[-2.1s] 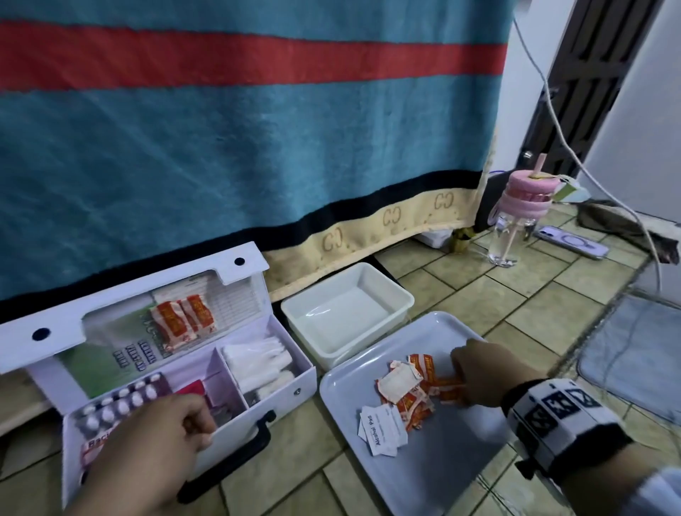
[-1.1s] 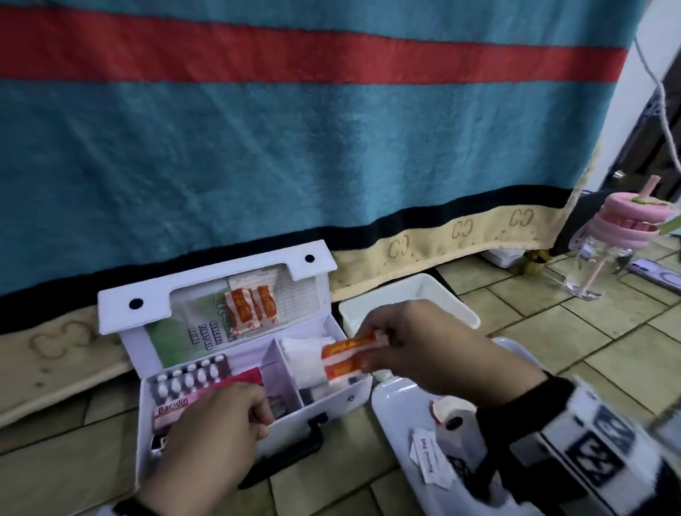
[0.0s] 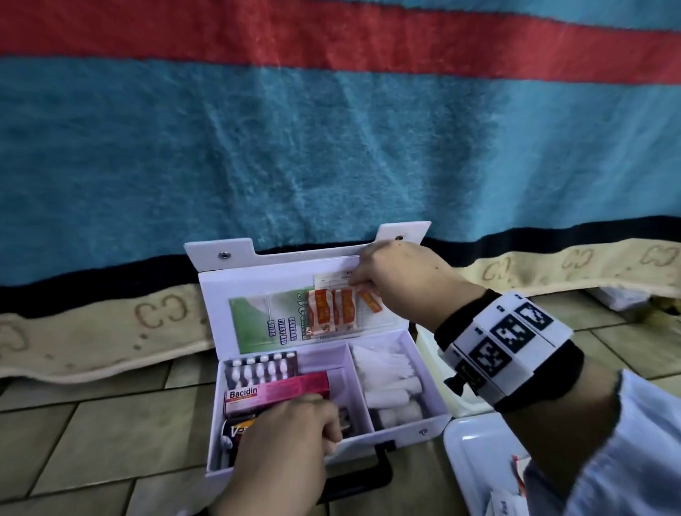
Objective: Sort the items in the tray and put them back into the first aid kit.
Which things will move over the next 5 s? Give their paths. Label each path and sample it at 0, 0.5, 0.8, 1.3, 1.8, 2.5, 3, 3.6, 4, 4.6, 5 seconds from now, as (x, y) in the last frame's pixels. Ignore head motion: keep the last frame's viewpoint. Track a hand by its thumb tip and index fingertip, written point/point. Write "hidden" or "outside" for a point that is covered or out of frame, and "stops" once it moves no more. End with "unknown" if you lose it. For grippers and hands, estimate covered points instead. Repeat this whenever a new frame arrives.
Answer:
orange adhesive bandage strip: (593, 481) (593, 481) (593, 481) (593, 481) (592, 477) (638, 440) (379, 307) (387, 260) (384, 280) (376, 286) (378, 296)
left hand: (324, 428)/(334, 443) (322, 429)/(335, 446) (318, 430)/(333, 445) (326, 433)/(335, 446) (327, 446)/(342, 461) (339, 444)/(341, 453) (326, 429)/(343, 443) (330, 422)/(335, 441) (333, 427)/(337, 440) stops
right hand: (367, 279)/(341, 282) (372, 284)/(349, 290) (370, 289)/(357, 291) (566, 378)/(549, 367) (598, 486)/(587, 440) (654, 421)/(659, 443) (380, 294)/(380, 299) (396, 256)/(393, 250) (390, 268)/(373, 268) (388, 275)/(383, 269) (389, 276)/(380, 277)

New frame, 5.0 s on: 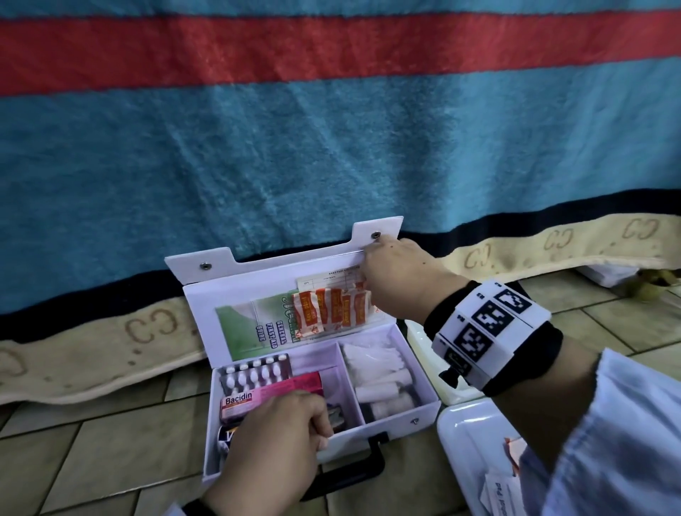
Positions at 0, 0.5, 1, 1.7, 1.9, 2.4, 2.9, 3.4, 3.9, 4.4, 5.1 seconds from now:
orange adhesive bandage strip: hidden hidden hidden (555, 465) (562, 467) (616, 458) (594, 403) (346, 374) (252, 280) (247, 295) (249, 308)
left hand: (320, 424)/(330, 434) (322, 426)/(327, 437) (321, 427)/(324, 436) (329, 447)/(331, 454) (329, 444)/(331, 452) (322, 453)/(329, 463) (332, 444)/(333, 446) (258, 399)/(266, 360) (201, 323)/(194, 252) (191, 323)/(191, 256) (180, 311)/(215, 287)
right hand: (369, 272)/(361, 274) (370, 273)/(359, 277) (555, 441)/(549, 405) (589, 474)/(587, 480) (586, 465)/(603, 480) (632, 450)/(670, 482) (614, 400)/(627, 388) (353, 358)/(344, 365) (250, 271)/(247, 273) (235, 280)/(220, 280) (221, 311)/(216, 304)

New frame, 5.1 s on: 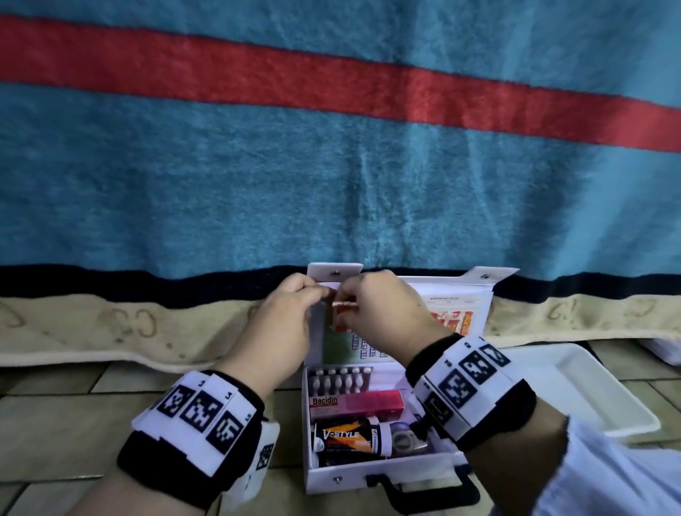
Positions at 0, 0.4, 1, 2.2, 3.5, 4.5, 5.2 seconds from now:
orange adhesive bandage strip: (343, 316) (339, 318) (337, 330) (344, 335) stops
orange adhesive bandage strip: outside outside outside outside outside (375, 310) (377, 315)
left hand: (302, 306)/(333, 290) (303, 306)/(334, 290) (300, 309)/(332, 294) (485, 431)/(475, 398) (458, 441)/(458, 446) (332, 334)/(364, 281) (320, 346)/(351, 284)
right hand: (338, 314)/(331, 306) (345, 301)/(333, 291) (350, 307)/(336, 291) outside outside (383, 295)/(366, 293) (384, 300)/(372, 299)

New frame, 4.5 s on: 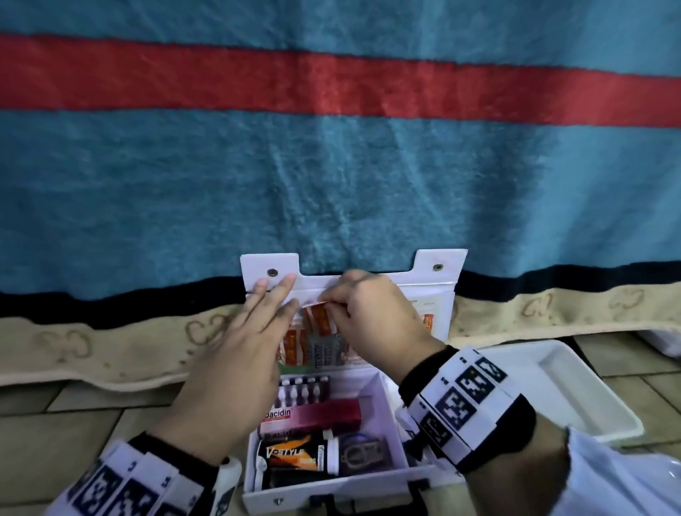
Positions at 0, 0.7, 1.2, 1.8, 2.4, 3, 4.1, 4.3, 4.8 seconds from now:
orange adhesive bandage strip: (319, 319) (319, 325) (320, 324) (320, 328) (314, 337) (314, 343) (330, 344) stops
left hand: (269, 348)/(304, 289) (259, 360)/(292, 293) (258, 360)/(296, 299) (260, 360)/(297, 299) (264, 359)/(300, 298) (264, 360)/(300, 292) (347, 352)/(359, 282) (417, 383)/(430, 328) (448, 473)/(464, 470)
right hand: (327, 302)/(313, 301) (326, 308)/(317, 306) (331, 315)/(319, 310) (321, 311)/(312, 305) (314, 311)/(312, 310) (330, 314)/(319, 320) (578, 342)/(581, 346) (662, 505)/(665, 473) outside

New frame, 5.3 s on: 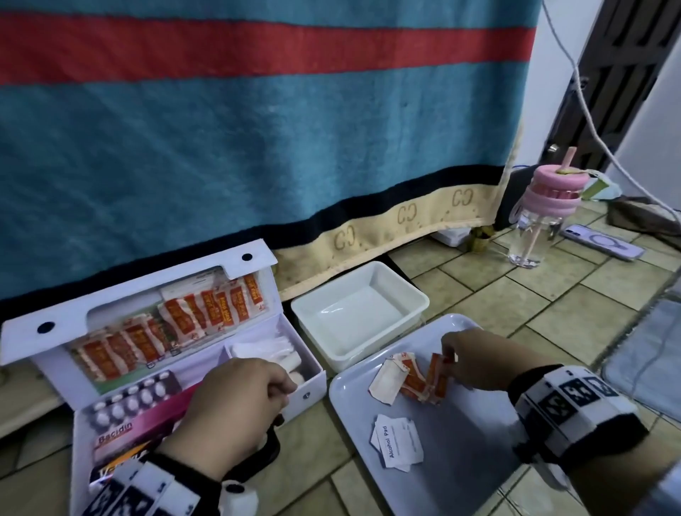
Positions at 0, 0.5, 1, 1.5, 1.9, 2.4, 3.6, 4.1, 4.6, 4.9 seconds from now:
orange adhesive bandage strip: (437, 378) (300, 337) (182, 262) (196, 302) (190, 306) (190, 310) (205, 305) stops
orange adhesive bandage strip: (413, 380) hidden hidden hidden hidden hidden (414, 380) (428, 380) (440, 345) (376, 340)
left hand: (292, 391)/(304, 391) (199, 334)/(186, 287) (184, 348)/(179, 291) (175, 353)/(175, 292) (176, 354)/(171, 288) (188, 346)/(164, 277) (296, 415)/(263, 429) (298, 416)/(270, 421) (304, 415)/(269, 424) (289, 411)/(291, 373)
right hand: (450, 364)/(454, 367) (309, 330)/(316, 317) (198, 250)/(195, 250) (199, 292)/(192, 287) (187, 285)/(183, 291) (186, 294)/(212, 312) (425, 371)/(428, 366) (431, 376)/(441, 377) (450, 351)/(453, 350) (380, 348)/(372, 343)

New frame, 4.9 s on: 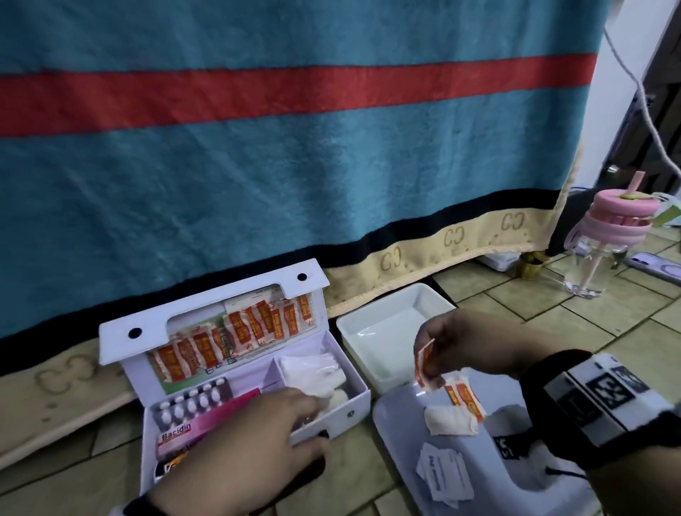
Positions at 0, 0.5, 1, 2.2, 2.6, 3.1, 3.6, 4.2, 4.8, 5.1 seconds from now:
orange adhesive bandage strip: (426, 365) (289, 299) (268, 301) (277, 309) (277, 309) (277, 309) (277, 309) (277, 309) hidden hidden
orange adhesive bandage strip: (464, 396) hidden hidden hidden (461, 395) (460, 396) (469, 405) (476, 374) (260, 283) (219, 289)
left hand: (340, 428)/(341, 390) (251, 346)/(225, 278) (251, 353)/(248, 299) (300, 377)/(307, 343) (316, 433)/(327, 418) (304, 426)/(326, 414) (300, 420)/(327, 413) (301, 422)/(327, 411) (238, 365)/(220, 307) (231, 356)/(227, 314)
right hand: (429, 373)/(421, 367) (287, 310)/(283, 309) (272, 293)/(258, 292) (351, 279)/(343, 284) (475, 399)/(467, 385) (471, 400)/(455, 380) (473, 410)/(476, 402) (480, 372)/(478, 353) (277, 276)/(273, 283) (237, 279)/(232, 279)

